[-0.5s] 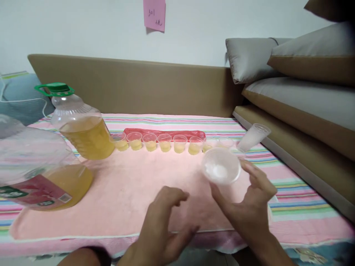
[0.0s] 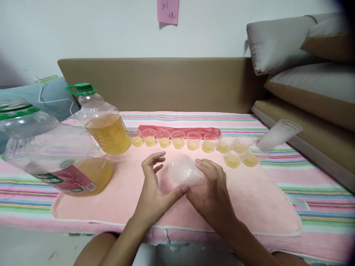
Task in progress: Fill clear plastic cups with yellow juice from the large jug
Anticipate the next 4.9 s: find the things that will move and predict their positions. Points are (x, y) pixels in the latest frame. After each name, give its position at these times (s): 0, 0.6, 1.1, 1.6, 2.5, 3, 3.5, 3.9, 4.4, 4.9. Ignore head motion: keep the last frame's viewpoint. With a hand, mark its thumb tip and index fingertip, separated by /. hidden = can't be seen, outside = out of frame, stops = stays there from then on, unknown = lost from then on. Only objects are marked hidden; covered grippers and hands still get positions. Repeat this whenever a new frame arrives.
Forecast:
stack of clear plastic cups: (186, 171) (189, 172) (185, 176) (184, 177) (203, 165) (260, 146) (308, 155) (296, 153) (294, 153) (293, 153)
clear plastic cup: hidden hidden hidden hidden (158, 160) (173, 180) (180, 181) (182, 180) stops
left hand: (186, 184)/(163, 156) (189, 185)/(166, 158) (187, 191)/(169, 158) (183, 190)/(169, 160) (151, 165)/(130, 149) (178, 187)/(167, 160) (184, 188)/(176, 162) (186, 186)/(177, 163) (170, 166)/(165, 159) (157, 160)/(156, 158)
right hand: (193, 182)/(196, 166) (194, 182)/(198, 169) (193, 185)/(193, 175) (193, 186)/(192, 176) (204, 174)/(208, 162) (244, 163)/(287, 147) (285, 159)/(341, 157) (278, 159)/(324, 155) (276, 160)/(320, 156) (275, 158)/(318, 157)

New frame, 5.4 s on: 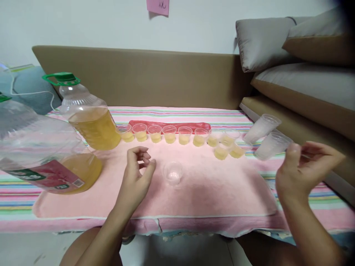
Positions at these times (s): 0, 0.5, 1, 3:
left hand: (154, 160)/(148, 154) (160, 167)/(153, 179) (165, 169)/(161, 180) (8, 140)/outside
right hand: (283, 148)/(303, 148) (171, 182)/(182, 164) (173, 178)/(182, 165) outside/(156, 248)

